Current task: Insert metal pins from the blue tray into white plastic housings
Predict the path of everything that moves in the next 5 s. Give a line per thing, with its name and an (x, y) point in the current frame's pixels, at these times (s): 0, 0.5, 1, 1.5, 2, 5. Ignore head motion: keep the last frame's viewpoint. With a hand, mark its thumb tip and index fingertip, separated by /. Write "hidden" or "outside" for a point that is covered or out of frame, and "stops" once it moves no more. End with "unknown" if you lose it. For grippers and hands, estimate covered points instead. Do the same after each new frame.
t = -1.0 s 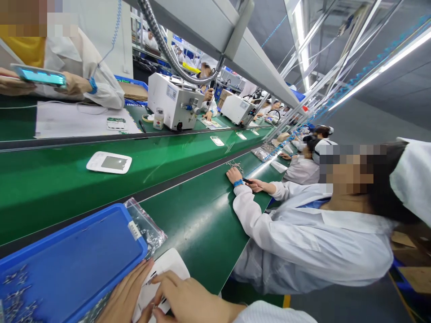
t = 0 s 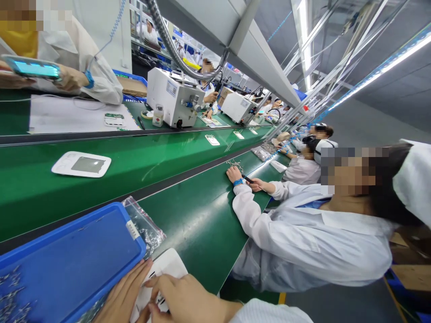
left hand: (148, 298)/(153, 264) (146, 298)/(153, 265) (154, 311)/(152, 261) (156, 312)/(157, 259) (157, 318)/(159, 260) unknown
right hand: (150, 315)/(151, 292) (147, 314)/(152, 291) (159, 292)/(161, 284) (149, 296)/(158, 292) (149, 297)/(158, 291) (91, 230)/(94, 227)

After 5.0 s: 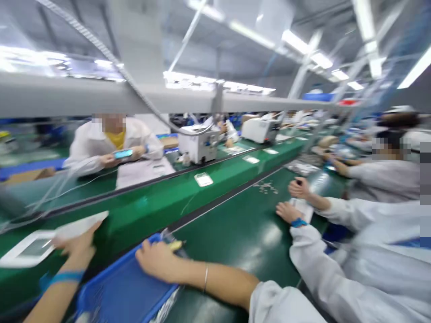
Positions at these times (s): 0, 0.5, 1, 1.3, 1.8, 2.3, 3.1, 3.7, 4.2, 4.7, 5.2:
white plastic housing: (302, 209) (302, 209) (302, 209) (302, 209) (302, 209) (302, 209) (302, 209) outside (227, 307) (227, 309) outside
yellow-handled tool: (174, 245) (177, 242) (177, 245) hidden hidden hidden hidden hidden hidden hidden (191, 319)
right hand: (144, 254)/(145, 252) (143, 251)/(145, 249) (149, 252)/(145, 248) (148, 263)/(143, 260) (158, 322)/(153, 322) outside (221, 280)/(221, 274) outside outside outside (184, 290)/outside

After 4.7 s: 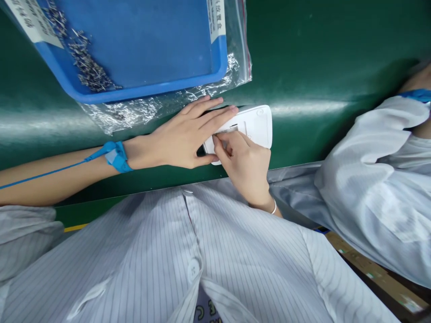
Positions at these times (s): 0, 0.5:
white plastic housing: (240, 132) (233, 143)
left hand: (224, 161)/(238, 113) (218, 137)/(237, 116)
right hand: (217, 136)/(219, 141) (267, 95)/(218, 140)

